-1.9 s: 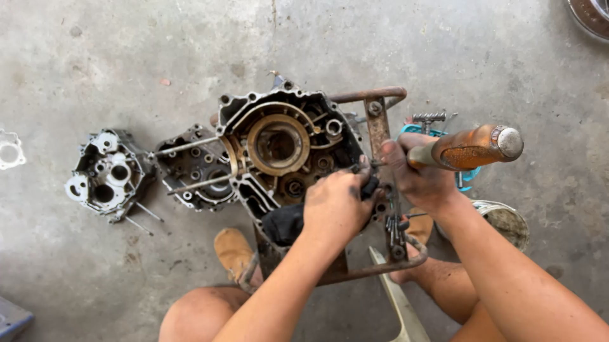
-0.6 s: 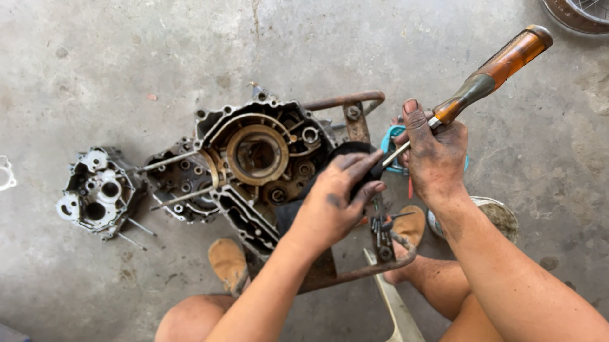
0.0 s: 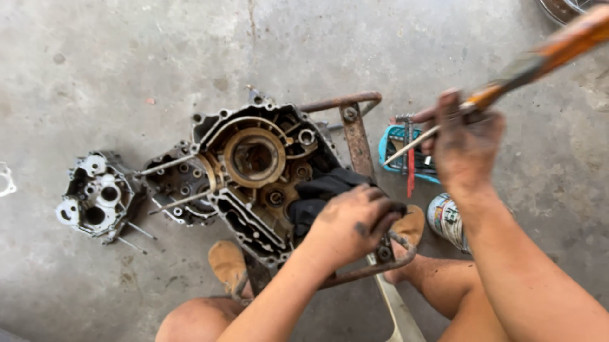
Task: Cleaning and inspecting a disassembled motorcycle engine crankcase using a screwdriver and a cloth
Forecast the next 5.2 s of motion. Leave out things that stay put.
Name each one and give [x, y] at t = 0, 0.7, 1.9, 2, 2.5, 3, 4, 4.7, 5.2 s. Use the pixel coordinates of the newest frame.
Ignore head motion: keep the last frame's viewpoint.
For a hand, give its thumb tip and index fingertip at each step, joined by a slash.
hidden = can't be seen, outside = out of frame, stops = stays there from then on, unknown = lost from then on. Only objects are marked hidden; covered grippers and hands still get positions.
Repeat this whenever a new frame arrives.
orange-handled screwdriver: [490, 95] [418, 147] [421, 145] [417, 143] [439, 127] [431, 143] [448, 148] [478, 135] [448, 144]
black cloth: [324, 195] [340, 192] [307, 190] [307, 189] [306, 190] [304, 191] [306, 190] [347, 198] [341, 204]
left hand: [393, 223]/[395, 212] [356, 208]/[331, 208] [360, 201]/[332, 169] [361, 200]/[333, 169] [362, 203]/[332, 171] [362, 201]/[337, 175] [361, 203]/[336, 173] [366, 170]/[368, 165] [343, 174]/[338, 182]
right hand: [451, 93]/[434, 116] [370, 134]/[385, 162] [351, 146]/[361, 169] [350, 150]/[361, 171] [359, 140]/[370, 166] [357, 149]/[365, 171] [362, 148]/[373, 173] [378, 137]/[381, 166] [364, 145]/[377, 168]

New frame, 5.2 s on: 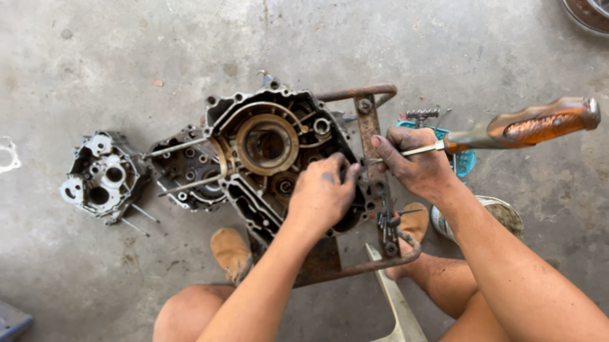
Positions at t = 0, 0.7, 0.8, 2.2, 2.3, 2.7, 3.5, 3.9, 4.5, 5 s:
orange-handled screwdriver: [463, 142] [424, 163] [423, 164] [393, 146] [386, 141] [375, 144] [313, 142] [277, 140] [311, 150] [309, 164]
black cloth: [350, 199] [344, 211] [344, 210] [353, 176] [353, 176] [353, 176] [343, 181] [328, 182] [344, 186] [345, 188]
left hand: [354, 169]/[347, 177] [353, 168]/[354, 167] [353, 169]/[354, 168] [376, 179]/[376, 139] [379, 168]/[377, 146] [362, 168]/[366, 134] [339, 147]/[346, 156] [300, 139]/[312, 149] [342, 151]/[346, 157] [344, 152]/[348, 164]
right hand: [376, 140]/[388, 164] [361, 144]/[378, 165] [361, 145]/[378, 166] [384, 169]/[380, 165] [377, 167]/[367, 160] [362, 164]/[364, 168] [357, 169]/[346, 166] [350, 166]/[340, 158] stops

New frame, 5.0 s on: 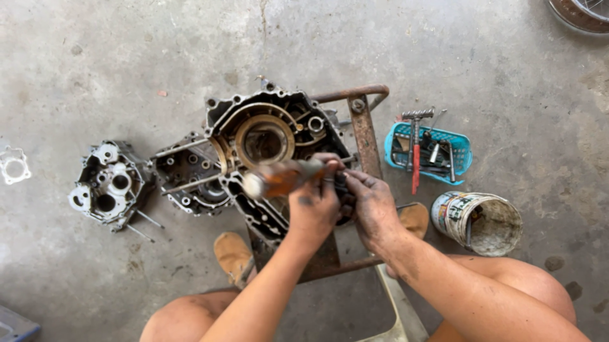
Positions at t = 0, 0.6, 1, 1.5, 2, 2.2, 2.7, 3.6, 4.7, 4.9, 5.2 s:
orange-handled screwdriver: [306, 171] [291, 167] [298, 153] [302, 170] [345, 164] [331, 174] [301, 173] [312, 181] [439, 142] [457, 110] [445, 111]
black cloth: [343, 194] [339, 193] [343, 192] [342, 196] [346, 206] [346, 206] [328, 202] [339, 204] [341, 172] [339, 185] [344, 194]
left hand: [340, 159]/[344, 170] [327, 158]/[336, 166] [330, 150]/[338, 160] [335, 164]/[340, 166] [355, 175]/[347, 168] [348, 188]/[347, 180] [328, 171]/[331, 173] [340, 176]/[340, 174] [342, 166]/[329, 152] [325, 193]/[322, 191] [339, 190]/[325, 199]
right hand: [346, 176]/[338, 169] [344, 177]/[335, 172] [346, 176]/[336, 172] [342, 175]/[333, 176] [351, 174]/[344, 149] [354, 171]/[352, 158] [336, 189]/[332, 180] [334, 194]/[323, 185] [387, 140]/[381, 146] [395, 135]/[390, 146] [391, 129]/[391, 136]

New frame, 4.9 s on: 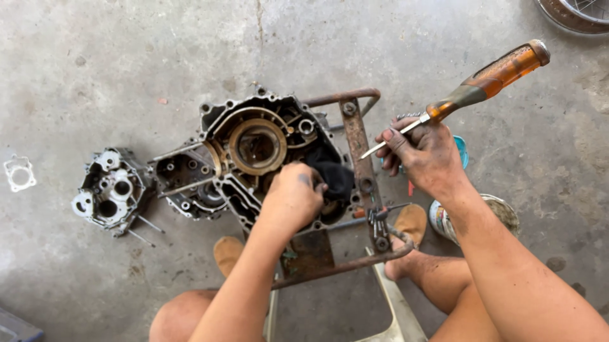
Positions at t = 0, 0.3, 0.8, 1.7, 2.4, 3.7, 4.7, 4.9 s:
orange-handled screwdriver: [447, 106] [437, 108] [424, 116] [398, 135] [443, 126] [408, 150] [405, 138] [402, 133]
black cloth: [333, 180] [337, 187] [338, 185] [336, 188] [341, 182] [331, 197] stops
left hand: [322, 190]/[320, 189] [335, 187]/[322, 196] [337, 193]/[327, 169] [341, 186]/[335, 166] [357, 166]/[352, 161] [347, 181]/[340, 164] stops
right hand: [389, 131]/[384, 143] [385, 127]/[386, 134] [372, 135]/[373, 140] [359, 142]/[362, 146] [383, 137]/[383, 151] [362, 152]/[363, 153] [363, 148]/[364, 153] [363, 147]/[366, 149]

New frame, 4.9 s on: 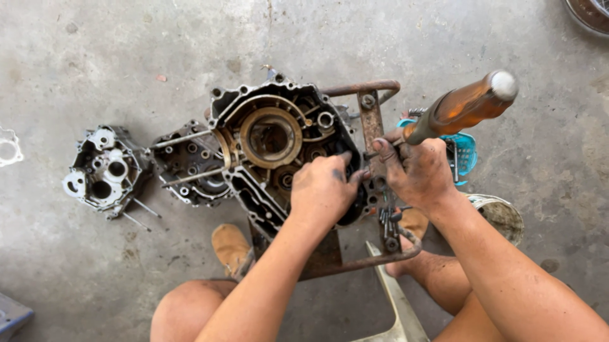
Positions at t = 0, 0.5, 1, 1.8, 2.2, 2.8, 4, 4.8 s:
orange-handled screwdriver: [424, 128] [441, 116] [430, 167] [438, 189] [439, 192] [423, 216] [479, 170] [413, 143]
black cloth: [350, 190] [352, 190] [354, 193] [354, 198] [355, 199] [356, 197] [341, 151] [326, 174]
left hand: [362, 175]/[349, 160] [364, 175]/[350, 161] [365, 173]/[344, 133] [365, 174]/[347, 133] [366, 173]/[347, 133] [367, 174]/[347, 135] [376, 156]/[381, 167] [369, 183]/[356, 165]
right hand: [381, 141]/[384, 143] [388, 127]/[388, 140] [380, 152]/[380, 155] [384, 161]/[380, 165] [388, 165]/[382, 170] [380, 173]/[375, 171] [399, 161]/[390, 169] [376, 149]/[378, 147]

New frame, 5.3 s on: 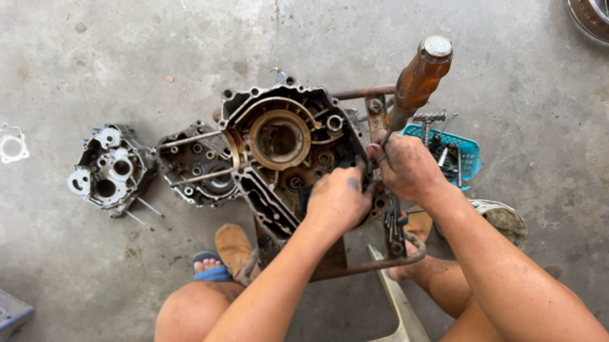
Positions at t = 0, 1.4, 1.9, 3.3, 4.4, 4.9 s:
orange-handled screwdriver: [400, 116] [439, 181] [444, 193] [441, 177] [452, 207] [444, 162]
black cloth: [328, 182] [329, 180] [329, 180] [329, 178] [331, 179] [351, 167]
left hand: [371, 189]/[364, 174] [374, 184]/[365, 178] [375, 186]/[366, 183] [374, 184]/[365, 178] [375, 188]/[360, 178] [378, 188]/[356, 192]
right hand: [371, 147]/[380, 155] [386, 146]/[390, 169] [395, 149]/[389, 174] [386, 147]/[387, 168] [395, 154]/[388, 181] [387, 159]/[396, 163]

